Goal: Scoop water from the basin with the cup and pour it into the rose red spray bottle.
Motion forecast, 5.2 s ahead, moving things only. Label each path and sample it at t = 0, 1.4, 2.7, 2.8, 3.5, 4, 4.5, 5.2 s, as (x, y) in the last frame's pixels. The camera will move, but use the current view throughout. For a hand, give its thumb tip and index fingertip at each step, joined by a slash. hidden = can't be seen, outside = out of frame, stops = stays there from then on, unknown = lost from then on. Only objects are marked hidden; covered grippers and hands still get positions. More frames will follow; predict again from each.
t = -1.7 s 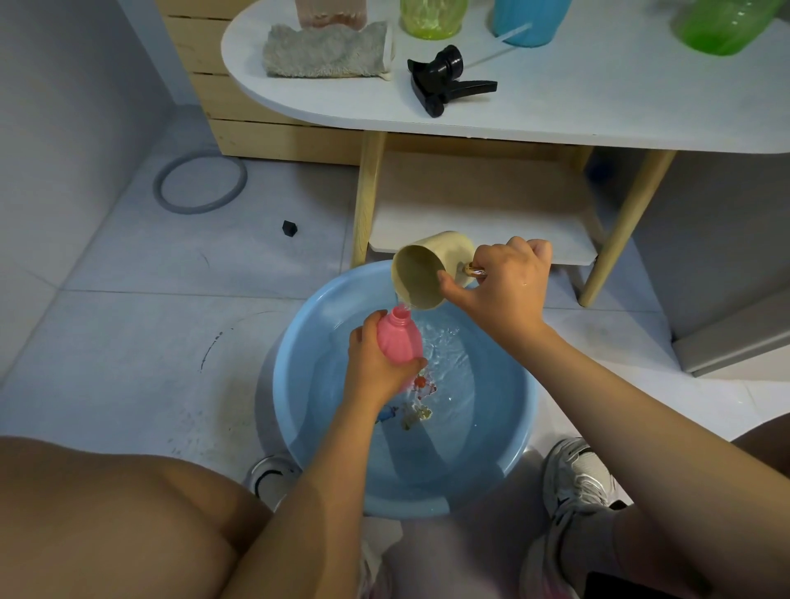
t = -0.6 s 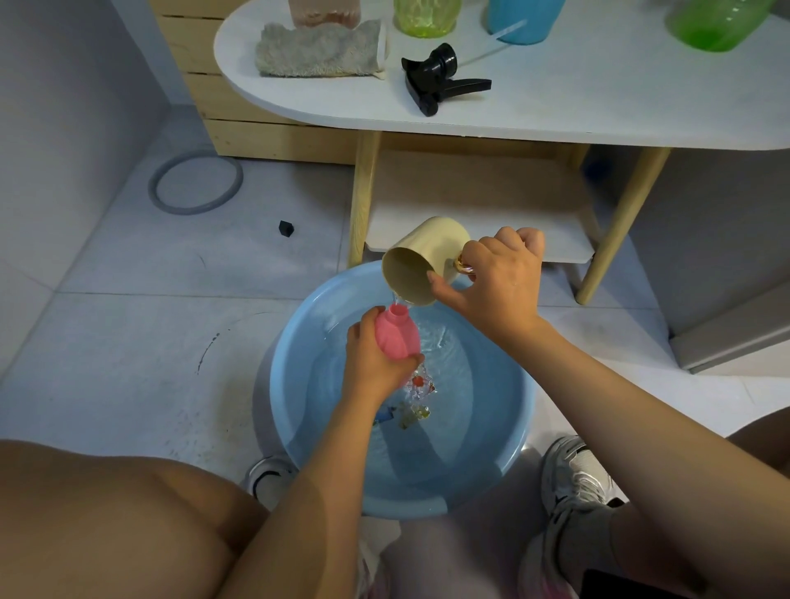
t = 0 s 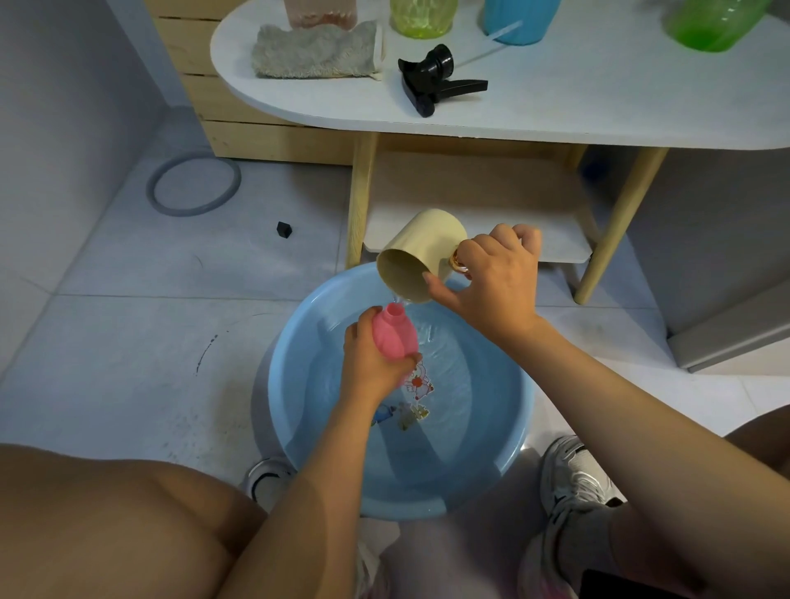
rose red spray bottle: (395, 335) (393, 335) (345, 345) (349, 347) (382, 340) stops
beige mug with gold handle: (422, 253) (411, 250) (424, 366) (427, 347) (415, 283) (414, 281) (412, 273) (411, 265)
left hand: (420, 354)/(382, 306) (421, 350)/(372, 300) (380, 349)/(334, 326) (383, 353)/(339, 328) (415, 349)/(370, 316) stops
right hand: (429, 262)/(468, 266) (421, 263)/(459, 268) (435, 347)/(463, 364) (441, 334)/(471, 347) (428, 270)/(471, 289) (422, 270)/(459, 281) (420, 267)/(455, 274) (417, 265)/(455, 270)

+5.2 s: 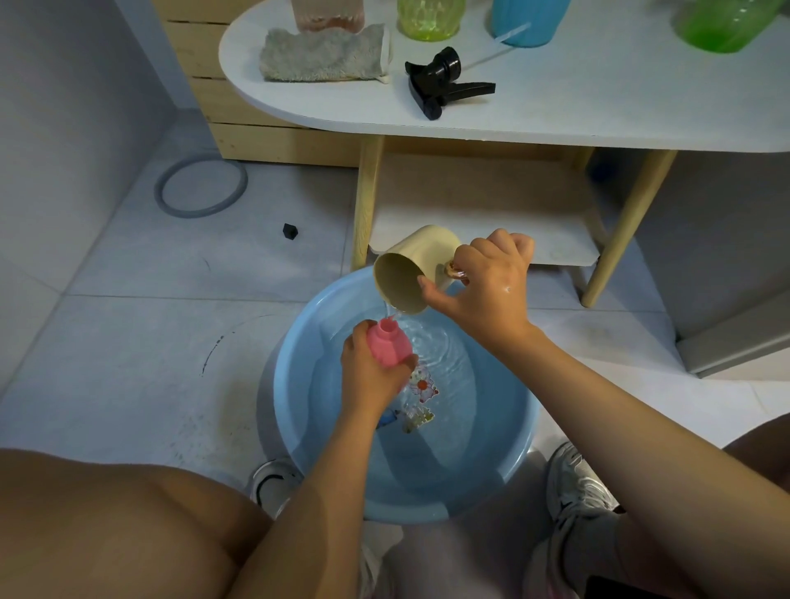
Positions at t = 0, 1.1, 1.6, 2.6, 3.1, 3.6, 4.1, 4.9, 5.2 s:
rose red spray bottle: (390, 345) (390, 343) (389, 343) (382, 345) (362, 354) (359, 356) (385, 355) (392, 353) (393, 352)
beige mug with gold handle: (417, 268) (409, 264) (401, 271) (445, 319) (442, 372) (435, 358) (431, 303) (418, 289) (419, 284)
left hand: (417, 354)/(378, 321) (417, 352)/(376, 319) (415, 349)/(375, 319) (410, 356)/(368, 327) (392, 361)/(357, 336) (387, 362)/(357, 339) (409, 364)/(380, 339) (418, 361)/(384, 330) (419, 361)/(385, 330)
right hand: (423, 268)/(461, 274) (416, 274)/(455, 277) (404, 283)/(444, 284) (450, 303)/(474, 312) (432, 373)/(454, 369) (448, 342)/(480, 357) (449, 289)/(492, 306) (424, 287)/(461, 291) (424, 285)/(461, 288)

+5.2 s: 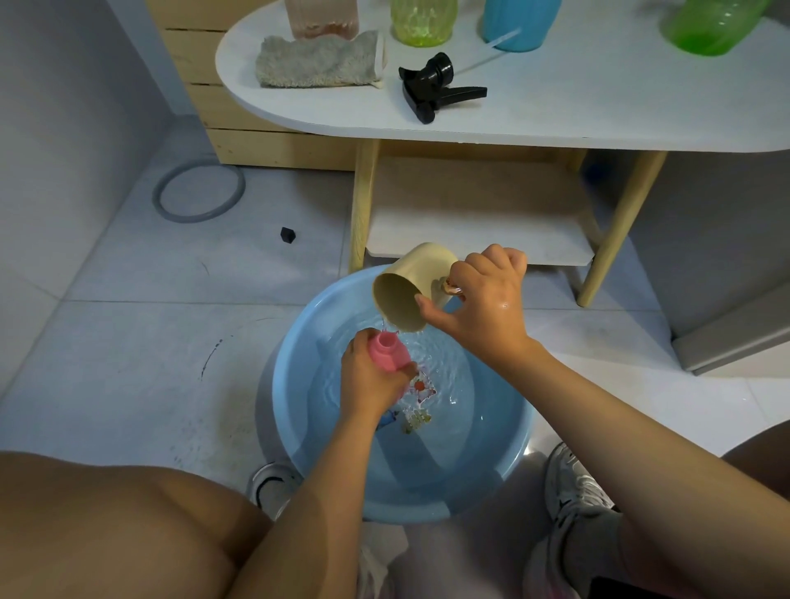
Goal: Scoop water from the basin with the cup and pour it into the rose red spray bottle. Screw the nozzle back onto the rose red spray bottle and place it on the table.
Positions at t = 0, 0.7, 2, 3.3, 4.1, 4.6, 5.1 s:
rose red spray bottle: (390, 353) (390, 352) (392, 350) (411, 229) (557, 25) (560, 46) (557, 34)
beige mug with gold handle: (415, 285) (412, 280) (401, 277) (502, 153) (645, 34) (652, 18) (660, 9)
left hand: (416, 361)/(382, 331) (416, 361)/(382, 332) (417, 356)/(387, 334) (442, 219)/(416, 154) outside (610, 4)/outside (493, 108)/(456, 42)
right hand: (420, 286)/(456, 288) (416, 283)/(455, 286) (406, 291)/(446, 289) (586, 102)/(585, 148) (697, 30)/(666, 74) (672, 40)/(699, 25) (594, 51)/(607, 17)

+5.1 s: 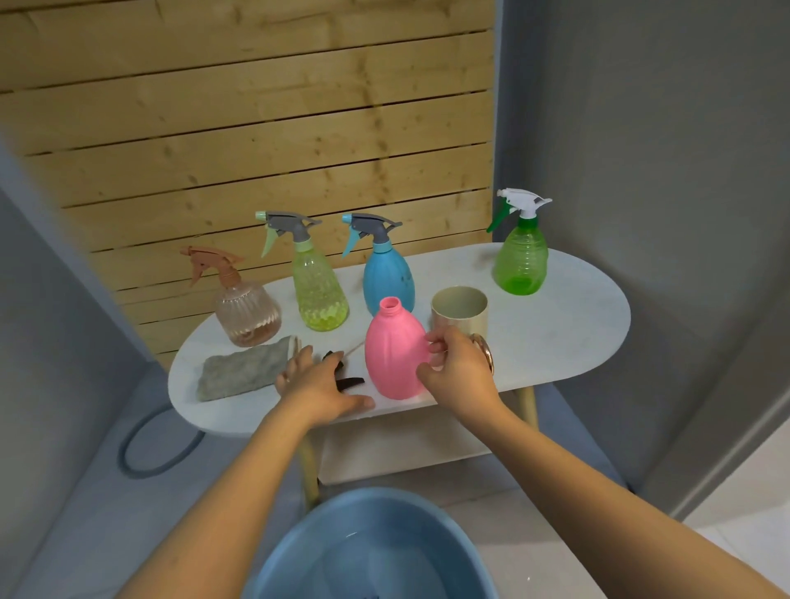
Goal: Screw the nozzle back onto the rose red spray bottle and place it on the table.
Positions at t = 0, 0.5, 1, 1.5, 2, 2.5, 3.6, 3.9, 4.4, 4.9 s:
black spray nozzle: (338, 372) (324, 372) (268, 332) (270, 255) (301, 241) (400, 263) (394, 297) (385, 297) (370, 286) (381, 278)
left hand: (372, 394)/(341, 346) (321, 392)/(323, 363) (237, 327)/(248, 319) (249, 228)/(253, 211) (285, 205)/(283, 180) (404, 275)/(414, 223) (395, 317)/(389, 286) (390, 315)/(380, 284) (385, 333)/(372, 299) (392, 335)/(377, 300)
right hand: (422, 360)/(426, 334) (409, 358)/(425, 334) (391, 351)/(409, 313) (401, 346)/(409, 312) (402, 347)/(412, 311) (392, 345)/(412, 309) (386, 343)/(413, 318) (389, 333)/(402, 301) (378, 311)/(389, 296) (373, 311)/(388, 290)

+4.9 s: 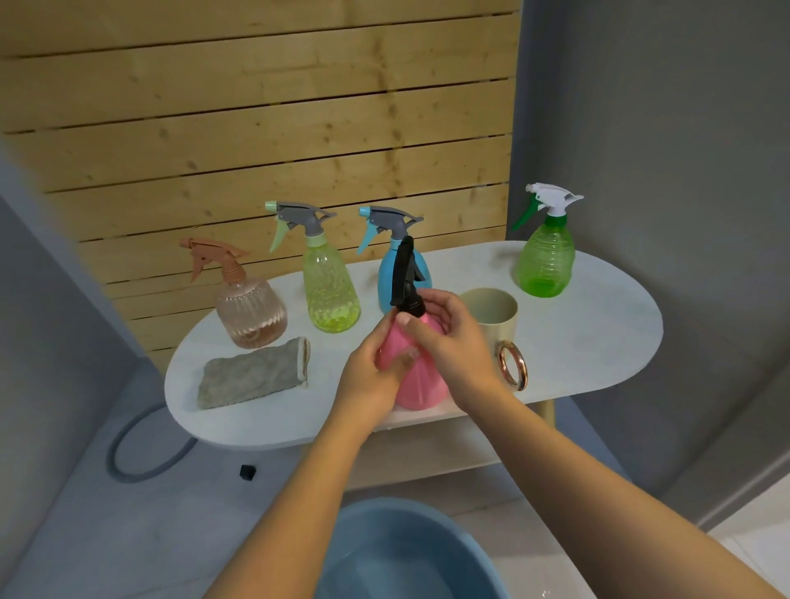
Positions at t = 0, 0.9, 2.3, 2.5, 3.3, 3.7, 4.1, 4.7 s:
rose red spray bottle: (416, 366) (421, 363) (421, 368) (422, 366) (428, 363) (435, 358) (416, 359) (418, 362)
black spray nozzle: (406, 278) (430, 286) (429, 283) (429, 287) (435, 296) (436, 293) (417, 297) (419, 294)
left hand: (419, 342)/(401, 303) (417, 345)/(406, 306) (421, 348)/(405, 311) (420, 350)/(399, 308) (418, 355)/(400, 310) (420, 353)/(403, 311) (419, 354)/(403, 307) (427, 357)/(400, 309)
right hand: (399, 315)/(414, 292) (419, 340)/(421, 295) (406, 309)/(396, 298) (407, 312)/(405, 300) (411, 317)/(412, 306) (429, 312)/(414, 304) (417, 326)/(400, 303) (410, 318)/(401, 298)

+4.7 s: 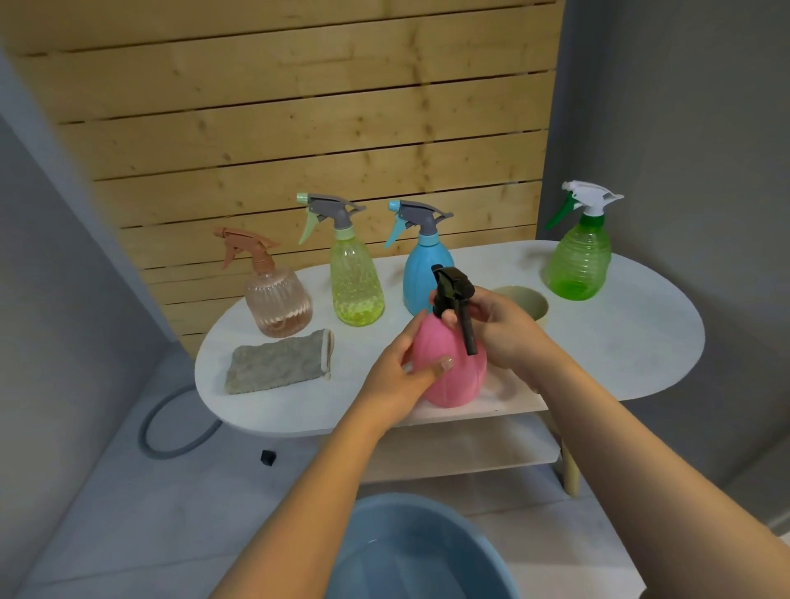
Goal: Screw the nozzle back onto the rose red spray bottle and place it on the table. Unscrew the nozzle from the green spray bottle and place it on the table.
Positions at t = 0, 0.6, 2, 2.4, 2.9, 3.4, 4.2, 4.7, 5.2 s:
rose red spray bottle: (449, 361) (464, 332) (508, 264) stops
black spray nozzle: (453, 291) (472, 234) (501, 210) stops
green ribbed spray bottle: (579, 262) (579, 262) (579, 262) (580, 260) (572, 269) (537, 303) (429, 492) (431, 458) (492, 435)
white and green spray nozzle: (588, 198) (588, 198) (588, 198) (592, 197) (584, 202) (553, 163) (332, 450) (328, 462) (264, 420)
left hand: (451, 355)/(426, 306) (509, 355)/(449, 288) (513, 281)/(487, 248) (519, 256)/(522, 260) (548, 243)/(551, 235) (522, 230)/(505, 181) (351, 413)/(333, 399) (345, 432)/(327, 448) (258, 385)/(266, 410)
right hand: (436, 316)/(428, 295) (451, 257)/(466, 240) (513, 248)/(524, 234) (565, 251)/(610, 244) (559, 259)/(598, 243) (547, 274)/(541, 250) (400, 532)/(383, 450) (408, 504)/(384, 417) (448, 450)/(471, 377)

